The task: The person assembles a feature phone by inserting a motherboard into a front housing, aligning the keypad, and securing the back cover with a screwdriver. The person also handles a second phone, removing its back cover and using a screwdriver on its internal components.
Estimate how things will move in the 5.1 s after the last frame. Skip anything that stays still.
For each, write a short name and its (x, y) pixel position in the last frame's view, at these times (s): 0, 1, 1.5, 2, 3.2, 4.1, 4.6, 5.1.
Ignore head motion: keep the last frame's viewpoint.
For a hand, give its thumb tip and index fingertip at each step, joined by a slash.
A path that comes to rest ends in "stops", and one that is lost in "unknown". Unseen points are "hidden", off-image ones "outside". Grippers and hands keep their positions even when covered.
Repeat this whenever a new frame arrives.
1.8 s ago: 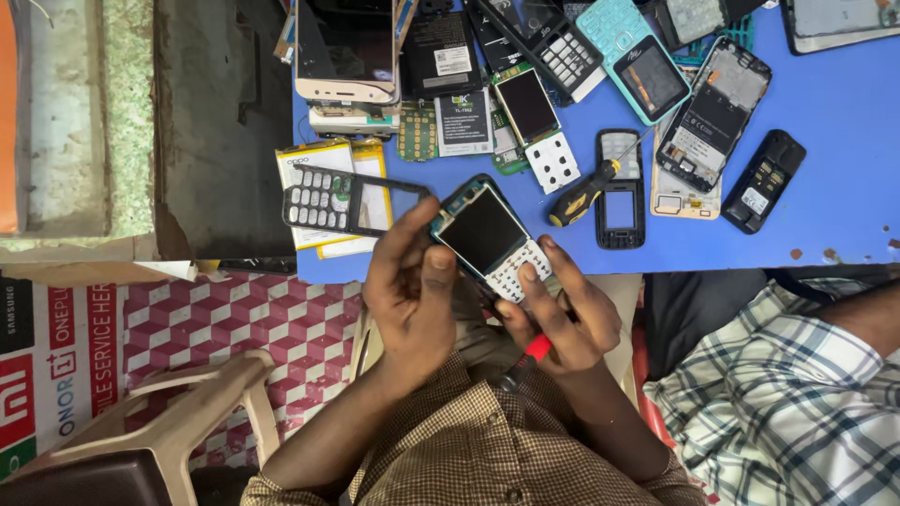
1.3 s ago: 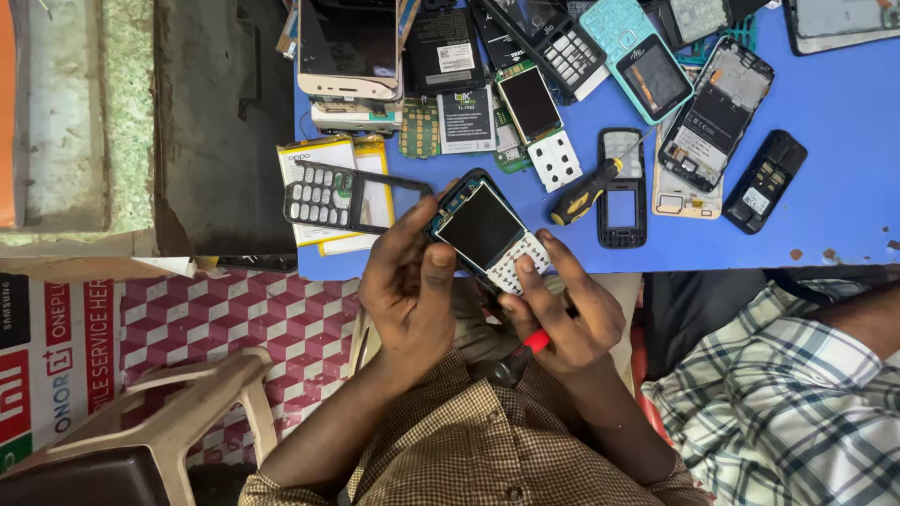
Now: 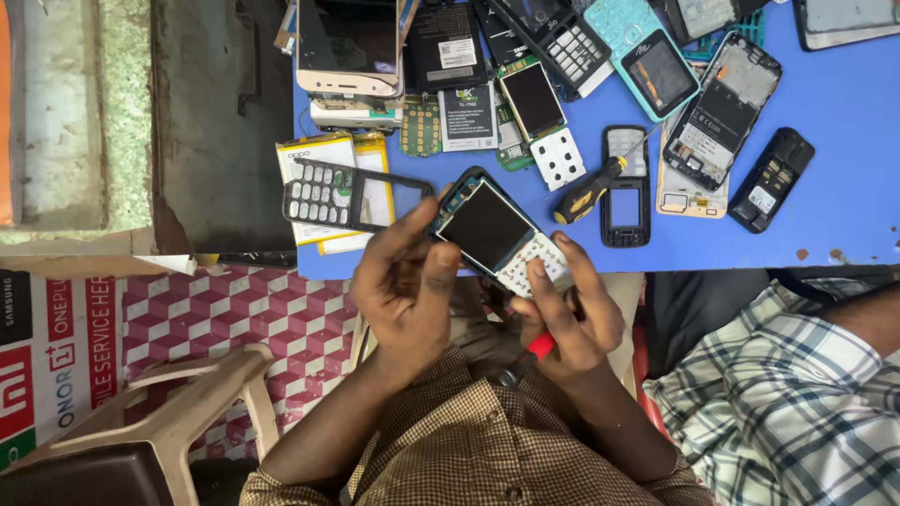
feature phone with exposed screen and white keypad: (498, 239) (483, 255) (486, 261) (483, 264) (498, 288) (488, 293) (500, 287) (492, 284)
red-handled screwdriver: (540, 346) (576, 320) (604, 308) (596, 300) (600, 277) (656, 324) (642, 344) (643, 348)
left hand: (443, 249)/(424, 205) (448, 250)/(423, 216) (462, 255)/(448, 204) (463, 257)/(457, 212) (509, 286)/(498, 227) (480, 268)/(488, 208) (496, 275)/(497, 209) (494, 271)/(491, 208)
right hand: (513, 289)/(531, 258) (523, 281)/(543, 248) (528, 283)/(534, 264) (523, 290)/(534, 277) (536, 269)/(538, 252) (636, 336)/(587, 287) (583, 312)/(572, 282) (581, 308)/(573, 284)

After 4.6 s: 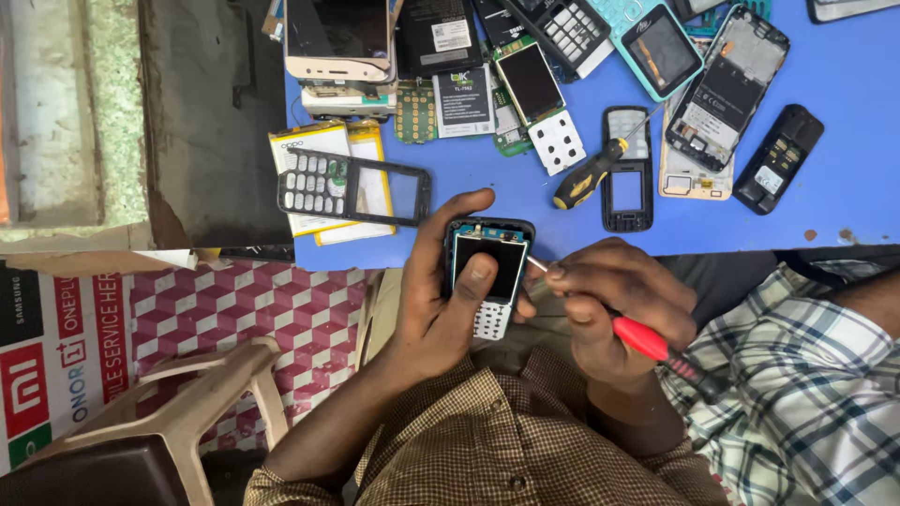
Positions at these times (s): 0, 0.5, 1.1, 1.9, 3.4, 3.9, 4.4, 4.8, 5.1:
feature phone with exposed screen and white keypad: (488, 277) (480, 275) (483, 263) (481, 267) (499, 291) (468, 274) (458, 250) (484, 254) (477, 251)
red-handled screwdriver: (631, 332) (633, 336) (585, 355) (569, 331) (626, 330) (569, 327) (579, 317) (593, 342) (583, 348)
left hand: (483, 265)/(484, 198) (481, 262)/(478, 197) (488, 264)/(473, 211) (478, 250)/(472, 208) (500, 284)/(499, 240) (442, 242)/(454, 196) (423, 231)/(431, 180) (502, 289)/(496, 220) (489, 286)/(492, 225)
right hand: (570, 301)/(560, 270) (568, 296)/(562, 272) (536, 289)/(543, 271) (516, 294)/(522, 273) (584, 320)/(565, 293) (500, 343)/(528, 303) (518, 326)/(548, 313) (520, 333)/(562, 337) (511, 339)/(552, 341)

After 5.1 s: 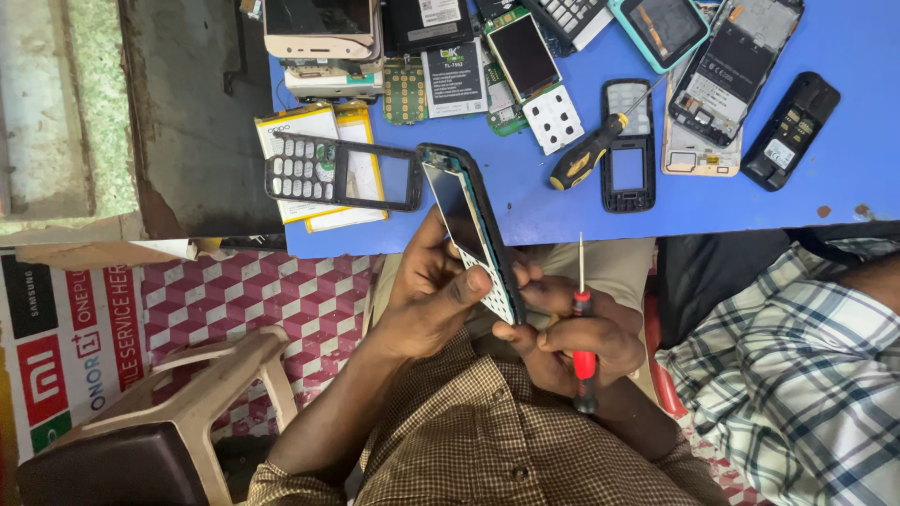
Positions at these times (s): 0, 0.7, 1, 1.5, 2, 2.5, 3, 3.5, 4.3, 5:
feature phone with exposed screen and white keypad: (471, 233) (470, 214) (489, 197) (505, 226) (504, 233) (451, 245) (457, 249) (463, 255) (465, 253) (464, 265)
red-handled screwdriver: (582, 333) (596, 292) (608, 277) (616, 277) (608, 263) (573, 300) (593, 309) (607, 313) (609, 312) (583, 308)
left hand: (484, 270)/(487, 207) (505, 274)/(476, 216) (518, 299)/(504, 239) (509, 282)/(505, 270) (506, 319)/(484, 205) (399, 303)/(477, 167) (387, 303)/(477, 175) (383, 314)/(472, 172) (396, 316)/(471, 175) (429, 350)/(484, 200)
right hand: (508, 324)/(550, 326) (536, 299)/(578, 290) (549, 285)/(588, 268) (549, 285)/(579, 250) (551, 268)/(569, 250) (482, 310)/(531, 260) (495, 324)/(546, 275) (508, 327)/(557, 288) (510, 324)/(561, 290) (503, 313)/(540, 282)

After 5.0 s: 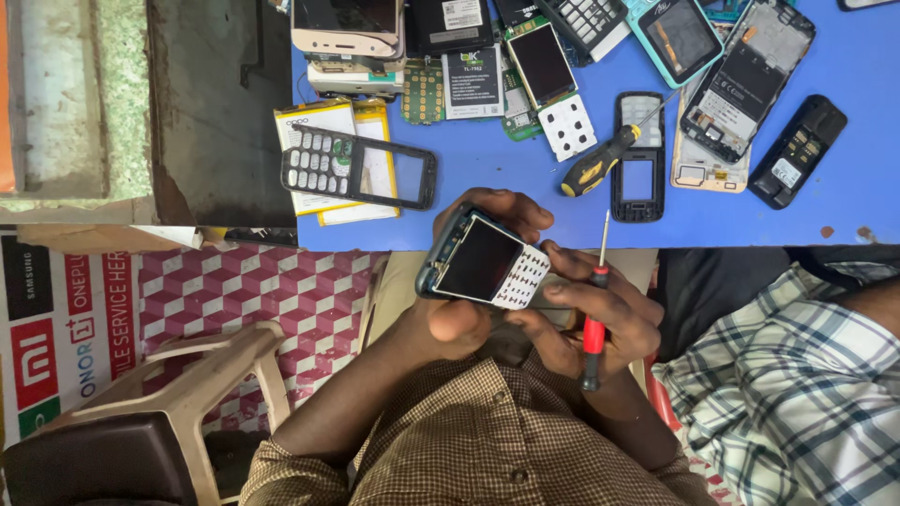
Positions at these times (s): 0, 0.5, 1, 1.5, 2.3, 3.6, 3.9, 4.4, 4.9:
feature phone with exposed screen and white keypad: (482, 261) (486, 257) (484, 258) (478, 259) (465, 252) (515, 275) (515, 269) (539, 241) (526, 245)
red-handled screwdriver: (596, 311) (603, 310) (592, 306) (577, 312) (567, 313) (631, 256) (628, 251) (655, 236) (651, 235)
left hand: (448, 340)/(506, 199) (470, 341)/(504, 200) (510, 297)/(514, 210) (508, 290)/(512, 206) (478, 267)/(512, 205) (492, 275)/(510, 276) (489, 257)/(488, 247) (492, 300)/(493, 245) (456, 287)/(450, 242)
right hand: (517, 311)/(554, 283) (517, 312)/(556, 278) (520, 302)/(550, 268) (510, 299)/(537, 266) (495, 315)/(520, 270) (556, 263)/(603, 256) (555, 259)/(601, 254) (595, 232)/(641, 227) (586, 247)/(633, 225)

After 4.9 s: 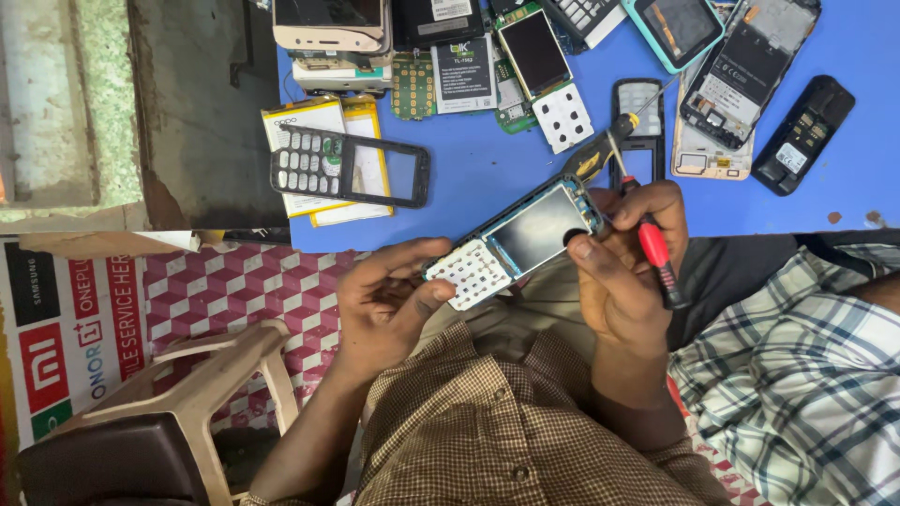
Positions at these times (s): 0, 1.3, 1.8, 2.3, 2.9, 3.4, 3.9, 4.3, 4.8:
feature phone with exposed screen and white keypad: (517, 243) (504, 239) (493, 240) (494, 240) (487, 238) (500, 245) (502, 252) (513, 242) (487, 266)
red-handled screwdriver: (647, 229) (648, 235) (644, 242) (650, 250) (643, 254) (645, 258) (645, 264) (648, 247) (622, 276)
left hand: (448, 289)/(440, 243) (436, 258)/(418, 218) (417, 245)/(403, 213) (422, 249)/(411, 212) (414, 250)/(409, 210) (429, 275)/(431, 232) (441, 287)/(430, 237) (454, 282)/(438, 229) (470, 300)/(458, 238)
right hand: (580, 244)/(629, 219) (581, 243)/(625, 221) (580, 252)/(618, 231) (580, 248)/(629, 240) (581, 247)/(613, 238) (584, 230)/(626, 238) (586, 233)/(628, 248) (590, 223)/(628, 236) (553, 243)/(595, 260)

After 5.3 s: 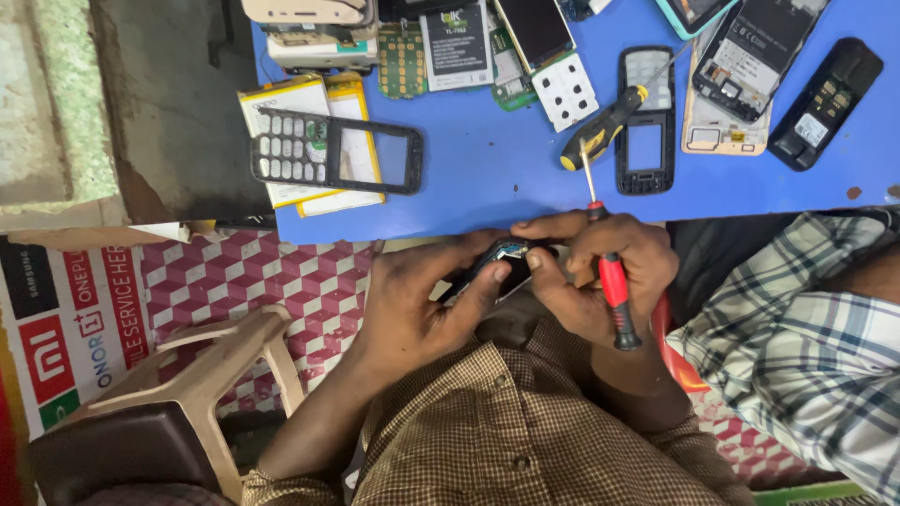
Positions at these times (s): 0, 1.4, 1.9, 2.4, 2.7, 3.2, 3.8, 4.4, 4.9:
feature phone with exposed screen and white keypad: (495, 273) (561, 286) (557, 281) (530, 220) (475, 149) (485, 151) (478, 132) stops
red-handled screwdriver: (607, 257) (650, 288) (641, 282) (647, 253) (572, 220) (591, 217) (585, 221) (594, 215) (600, 215)
left hand: (503, 270)/(494, 239) (554, 316)/(534, 267) (525, 296)/(516, 261) (486, 227)/(492, 191) (434, 152)/(420, 108) (467, 174)/(443, 99) (452, 156)/(427, 87) (461, 161)/(424, 85) (466, 167)/(449, 103)
right hand: (536, 249)/(580, 253) (569, 272)/(638, 271) (554, 283)/(618, 270) (542, 244)/(603, 227) (510, 215)/(539, 155) (522, 216)/(548, 156) (528, 225)/(550, 149) (542, 223)/(556, 152) (556, 219)/(573, 160)

